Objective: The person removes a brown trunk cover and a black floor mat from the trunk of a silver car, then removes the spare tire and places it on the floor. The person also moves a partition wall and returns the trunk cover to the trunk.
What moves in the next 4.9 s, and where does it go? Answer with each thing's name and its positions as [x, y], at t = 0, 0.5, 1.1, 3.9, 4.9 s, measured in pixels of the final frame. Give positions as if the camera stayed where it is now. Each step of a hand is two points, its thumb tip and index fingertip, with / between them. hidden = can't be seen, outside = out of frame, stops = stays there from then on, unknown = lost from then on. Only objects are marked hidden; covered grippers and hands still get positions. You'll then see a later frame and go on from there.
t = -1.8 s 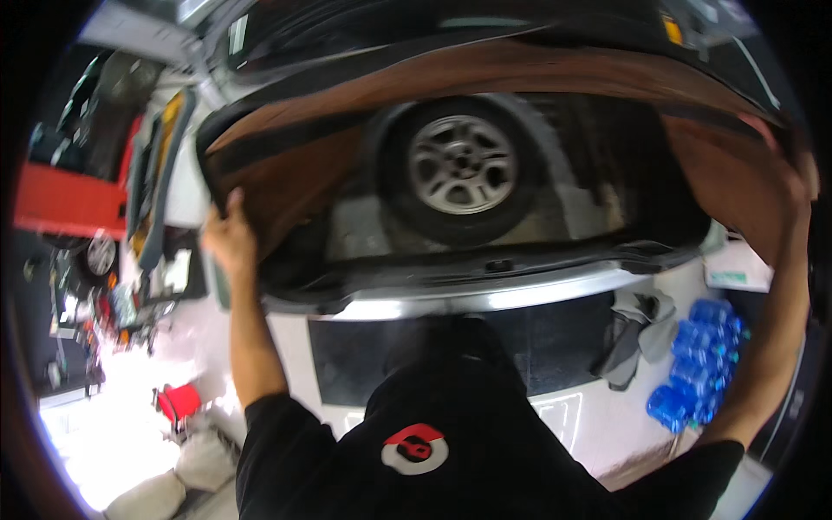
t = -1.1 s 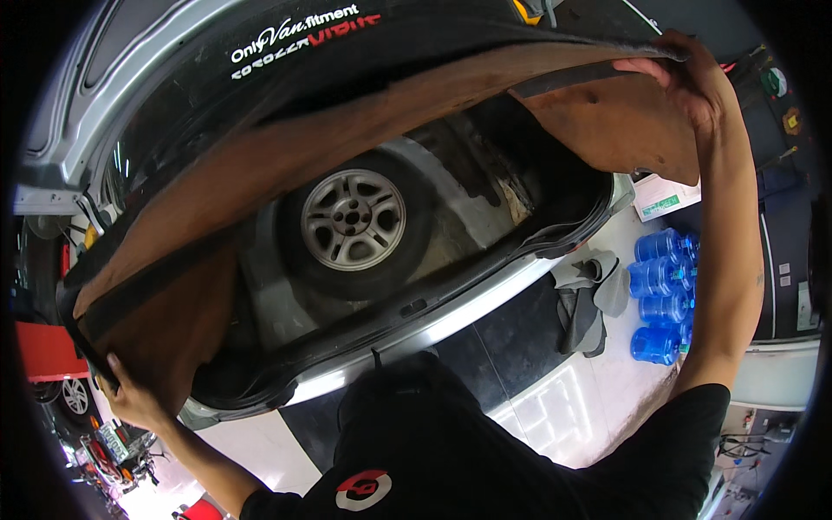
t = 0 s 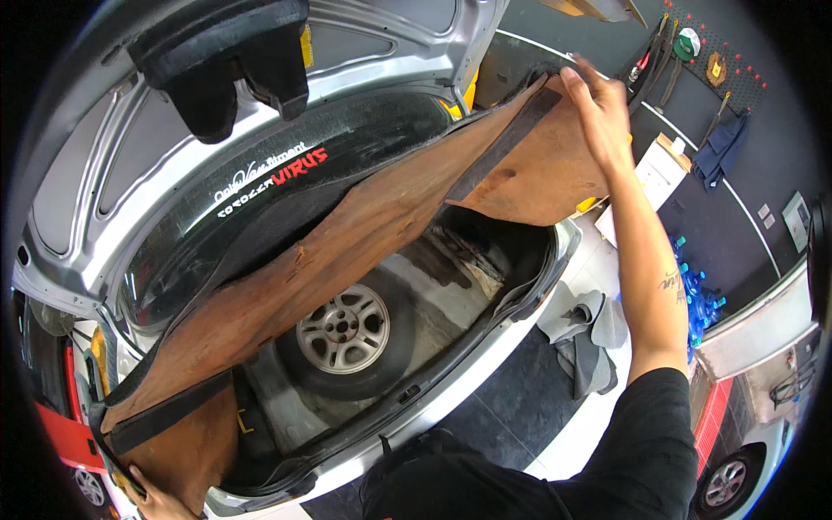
brown trunk cover board with black mat: [345, 237] [328, 246] [321, 332] outside outside
left hand: [135, 468]/[122, 470] [128, 469]/[123, 469] [117, 471]/[118, 472] unknown
right hand: [559, 84]/[582, 57] [554, 117]/[559, 100] [635, 155]/[636, 133] [727, 337]/[728, 313] [594, 431]/[601, 414]

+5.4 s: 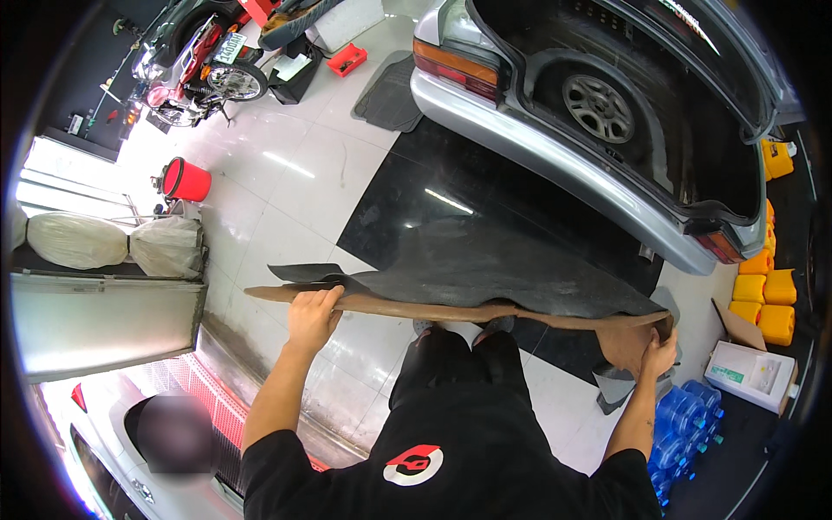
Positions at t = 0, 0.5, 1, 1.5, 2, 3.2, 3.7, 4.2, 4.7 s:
brown trunk cover board with black mat: [474, 279] [542, 287] [555, 299] [561, 299] [547, 299] [490, 305] [473, 304] [393, 320] [319, 338]
left hand: [336, 313]/[340, 285] [430, 342]/[458, 312] [432, 371]/[467, 330] [479, 324]/[494, 302] [486, 323]/[498, 305] [426, 376]/[442, 361] [417, 367]/[428, 351] [349, 372]/[353, 363] [274, 403]/[271, 397]
right hand: [655, 328]/[672, 324] [649, 338]/[663, 336] [645, 350]/[651, 352] [643, 355]/[649, 355] [646, 353]/[653, 355] [653, 347]/[663, 335] [656, 319]/[668, 307] [627, 273]/[640, 256] [480, 223]/[489, 209]

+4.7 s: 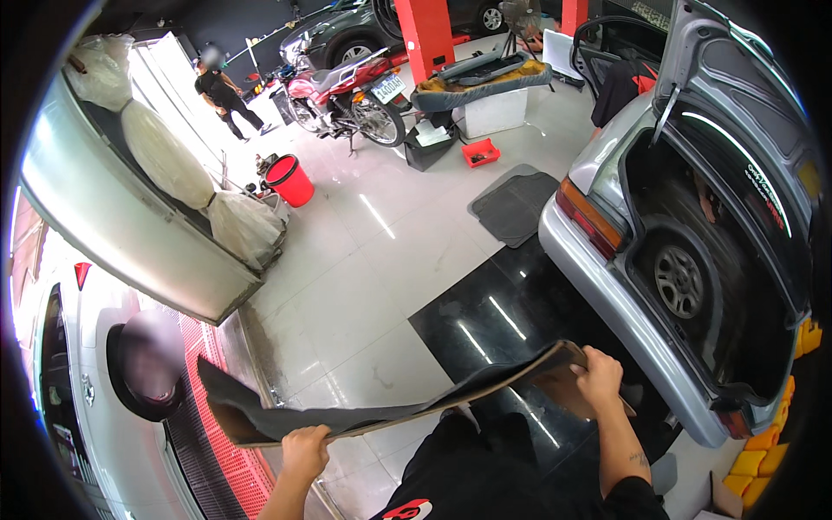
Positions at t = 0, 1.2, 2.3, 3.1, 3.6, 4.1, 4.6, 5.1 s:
brown trunk cover board with black mat: [410, 411] [346, 324] [309, 206] [343, 214] [349, 220] [337, 231] [324, 230] [332, 234]
left hand: [324, 441]/[326, 436] [292, 396]/[285, 395] [241, 248]/[237, 245] [294, 242]/[296, 237] [314, 258]/[311, 248] [287, 278]/[291, 270] [272, 263]/[277, 254] [284, 286]/[285, 279]
right hand: [574, 368]/[586, 360] [388, 199]/[392, 190] [347, 129]/[350, 125] [412, 154]/[411, 146] [379, 179]/[384, 182] [388, 172]/[390, 174] [380, 183]/[384, 183] [371, 210]/[382, 210]

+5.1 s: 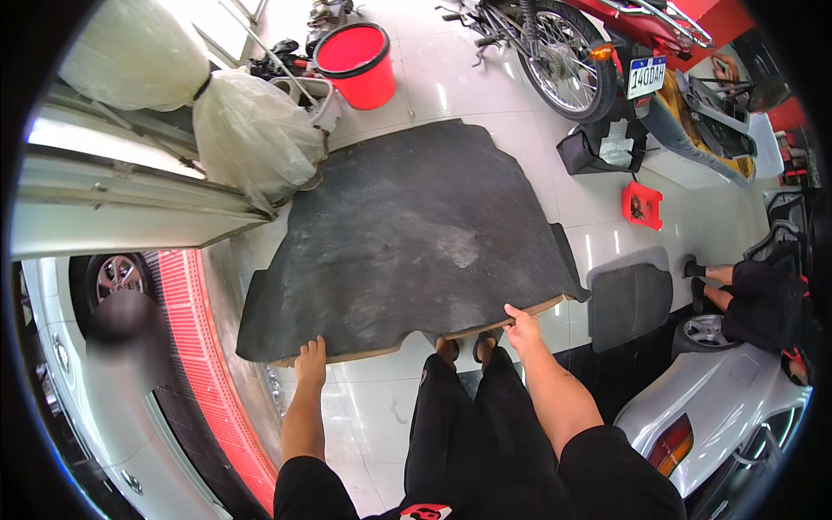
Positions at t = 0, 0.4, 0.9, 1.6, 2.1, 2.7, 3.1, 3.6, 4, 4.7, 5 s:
brown trunk cover board with black mat: [410, 244] [422, 238] [460, 245] [460, 245] [460, 245] [460, 245] [460, 245] [460, 245] [460, 245] [460, 245] hidden
left hand: [318, 358]/[318, 338] [366, 441]/[351, 426] [375, 483]/[363, 473] [373, 375]/[369, 357] [439, 416]/[441, 401] [530, 474]/[537, 457] [563, 467]/[568, 452] [550, 501]/[540, 481] outside/[571, 514] outside [633, 498]/[635, 492]
right hand: [505, 306]/[516, 298] [481, 308]/[492, 305] [508, 365]/[518, 352] [475, 485]/[487, 476] [465, 509]/[473, 503] outside/[530, 519] outside outside/[504, 514] outside outside outside

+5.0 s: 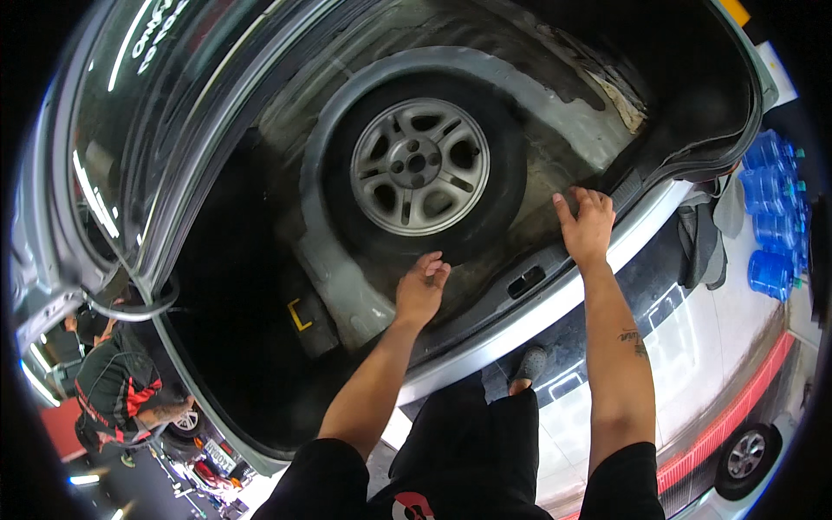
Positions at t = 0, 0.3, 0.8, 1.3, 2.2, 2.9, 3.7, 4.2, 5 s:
spare tire with silver rim: [419, 165] [419, 165] [421, 165] [420, 169] [416, 189] [423, 210] [423, 182] [434, 204] [553, 477]
left hand: [446, 267]/[438, 255] [436, 240]/[424, 219] [432, 205]/[420, 168] [422, 208]/[417, 177] [388, 204]/[390, 180] [375, 228]/[374, 183] [388, 180]/[381, 155] [383, 205]/[380, 168] [467, 438]/[467, 388]
right hand: [558, 196]/[573, 189] [556, 190]/[571, 186] [558, 197]/[570, 200] [555, 197]/[567, 199] [571, 202]/[574, 195] [576, 204]/[578, 196] [565, 206]/[570, 196] [564, 209]/[572, 195] outside/[608, 450]

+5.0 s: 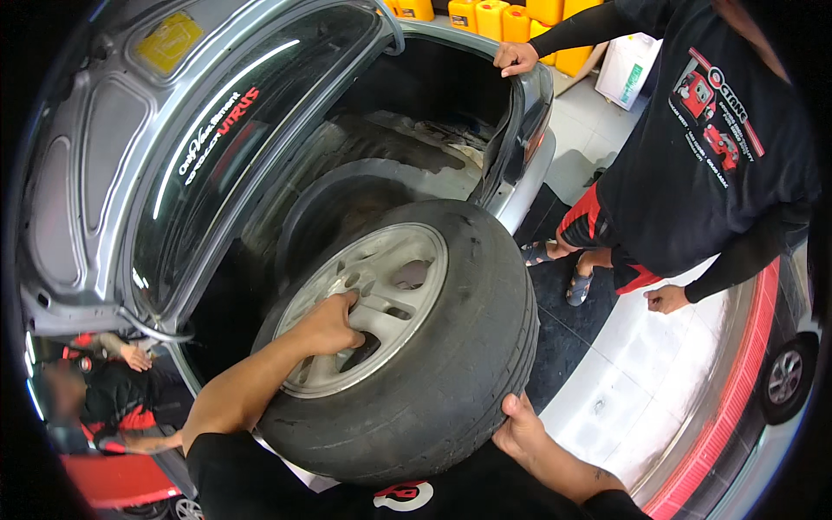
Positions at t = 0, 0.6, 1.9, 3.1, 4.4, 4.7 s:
spare tire with silver rim: [397, 335] [464, 422] [507, 491] [532, 507] outside outside
left hand: [356, 339]/[354, 314] [435, 434]/[418, 408] [502, 508]/[485, 498] [542, 509]/[533, 505] outside outside
right hand: [508, 396]/[492, 362] [598, 454]/[565, 416] [540, 477]/[545, 448] [523, 505]/[517, 482] outside/[494, 512] outside

